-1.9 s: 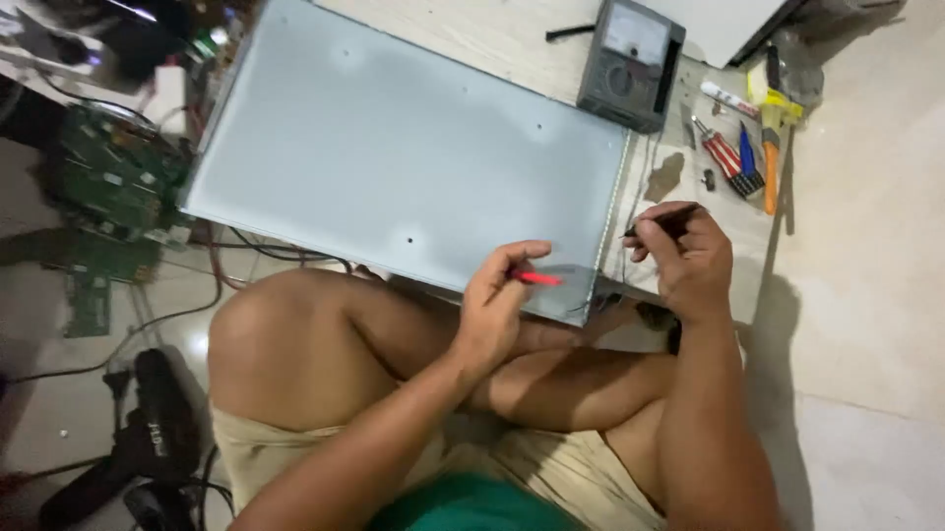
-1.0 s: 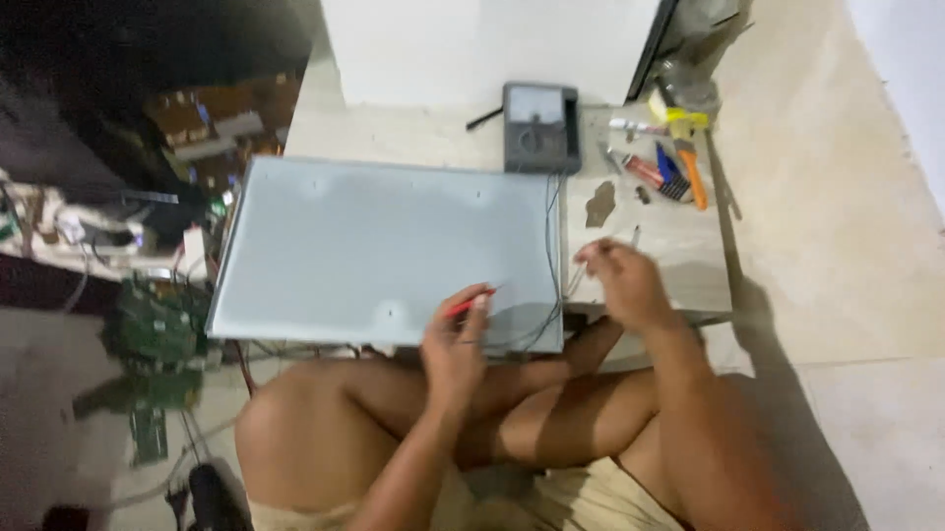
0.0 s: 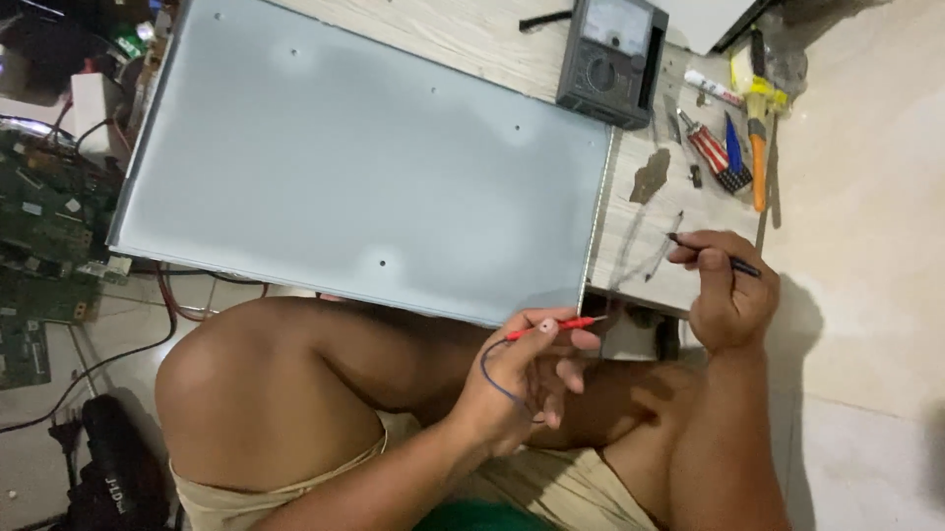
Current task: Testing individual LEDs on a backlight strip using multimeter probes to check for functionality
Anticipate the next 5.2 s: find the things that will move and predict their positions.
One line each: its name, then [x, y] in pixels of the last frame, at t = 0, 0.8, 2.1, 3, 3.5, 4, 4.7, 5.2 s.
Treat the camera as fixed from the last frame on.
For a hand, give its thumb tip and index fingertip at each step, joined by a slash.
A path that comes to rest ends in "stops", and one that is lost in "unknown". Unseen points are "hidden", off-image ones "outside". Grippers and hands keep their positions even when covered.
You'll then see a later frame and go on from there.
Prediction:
red multimeter probe: [549, 327] [536, 302] stops
black multimeter probe: [718, 255] [603, 241] [568, 242] stops
left hand: [546, 320]/[568, 314] [540, 304]/[545, 281] [553, 304]/[558, 284] [546, 303]/[552, 284] [550, 303]/[555, 282] [555, 303]/[557, 281] stops
right hand: [709, 248]/[686, 241] [588, 247]/[584, 243] [561, 247]/[584, 267] [562, 242]/[582, 265] [560, 236]/[589, 258] stops

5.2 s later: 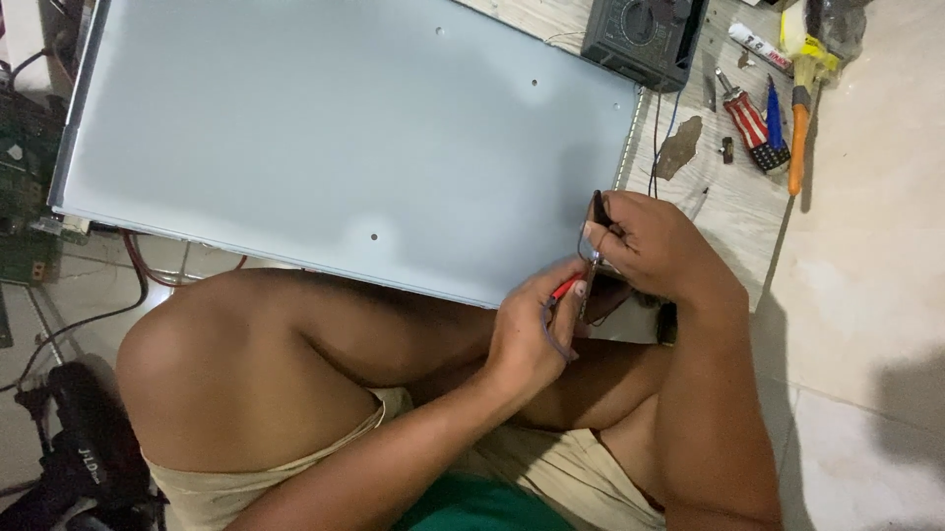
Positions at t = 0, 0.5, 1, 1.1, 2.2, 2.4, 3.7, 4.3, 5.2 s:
red multimeter probe: [564, 288] [564, 287] [564, 290] [564, 290] [566, 277] [567, 279] [566, 277] [569, 278] [564, 266]
black multimeter probe: [598, 217] [594, 217] [594, 219] [594, 219] [608, 211] [606, 212] [605, 210] [605, 212] [625, 199]
left hand: [586, 285]/[588, 263] [578, 287]/[582, 270] [574, 283]/[579, 266] [575, 284]/[578, 265] [580, 277]/[587, 256] [579, 278]/[586, 257] [574, 280]/[582, 260] [579, 280]/[585, 262] [570, 270]/[576, 245]
right hand: [590, 221]/[617, 238] [581, 228]/[610, 241] [583, 228]/[609, 245] [581, 228]/[608, 244] [595, 211]/[616, 231] [592, 214]/[615, 234] [590, 219]/[609, 232] [592, 216]/[616, 233] [607, 205]/[611, 220]

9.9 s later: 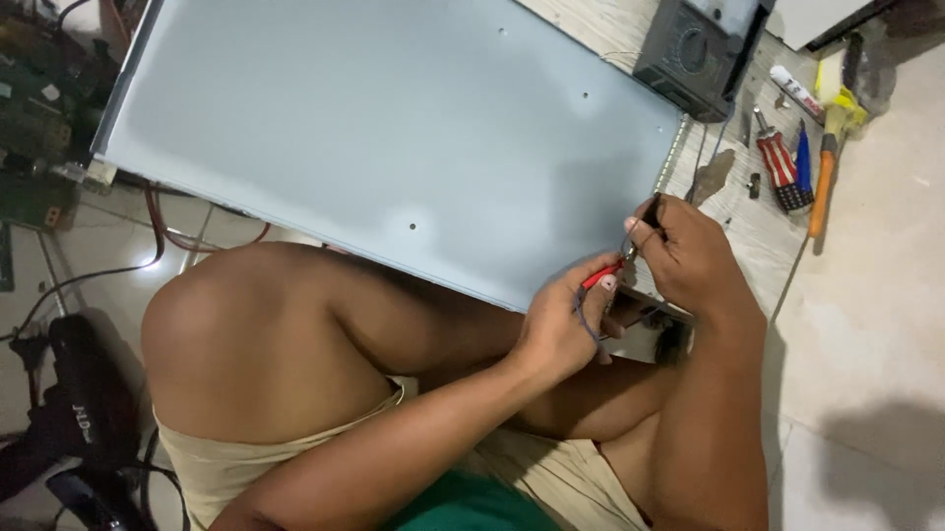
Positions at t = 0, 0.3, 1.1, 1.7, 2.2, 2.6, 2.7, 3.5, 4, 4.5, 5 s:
red multimeter probe: [600, 274] [602, 275] [594, 255] [596, 257] [596, 257] [598, 258] [599, 257] [598, 255] [597, 257] [595, 245] [595, 248]
black multimeter probe: [650, 215] [651, 215] [632, 197] [638, 197] [637, 201] [637, 203] [635, 204] [631, 204] [634, 206] [626, 204] [624, 206]
left hand: [608, 279]/[617, 258] [608, 278]/[620, 259] [601, 260]/[603, 247] [601, 258]/[603, 247] [603, 256]/[609, 247] [603, 257]/[609, 248] [603, 257]/[608, 249] [601, 256]/[609, 249] [606, 255]/[612, 248] [603, 243]/[614, 241] [604, 246]/[613, 246]
right hand: [639, 218]/[642, 237] [636, 217]/[643, 237] [629, 198]/[634, 227] [627, 199]/[632, 220] [629, 203]/[628, 222] [629, 205]/[639, 233] [628, 203]/[644, 232] [625, 206]/[659, 238] [625, 206]/[655, 238] [623, 213]/[651, 237] [619, 214]/[651, 242]

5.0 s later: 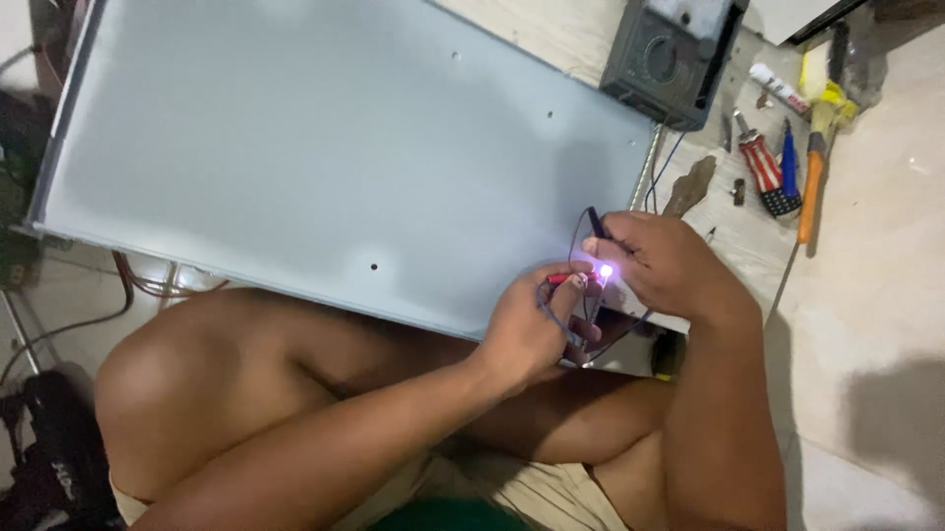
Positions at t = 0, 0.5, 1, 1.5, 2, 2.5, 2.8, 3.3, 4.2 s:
black multimeter probe: [598, 229] [604, 216] [615, 217] [625, 210] [624, 210] stops
left hand: [576, 277]/[590, 272] [583, 272]/[599, 261] [587, 269]/[598, 258] [579, 261]/[586, 254] [583, 263]/[592, 251] [584, 264]/[594, 253] [581, 264]/[591, 251] [583, 264]/[592, 251] [589, 274]/[599, 258]
right hand: [592, 239]/[630, 266] [606, 236]/[629, 246] [616, 226]/[646, 254] [621, 214]/[646, 253] [620, 207]/[646, 248] [617, 211]/[647, 250] [617, 216]/[649, 253] [616, 211]/[651, 251] [614, 219]/[639, 253]

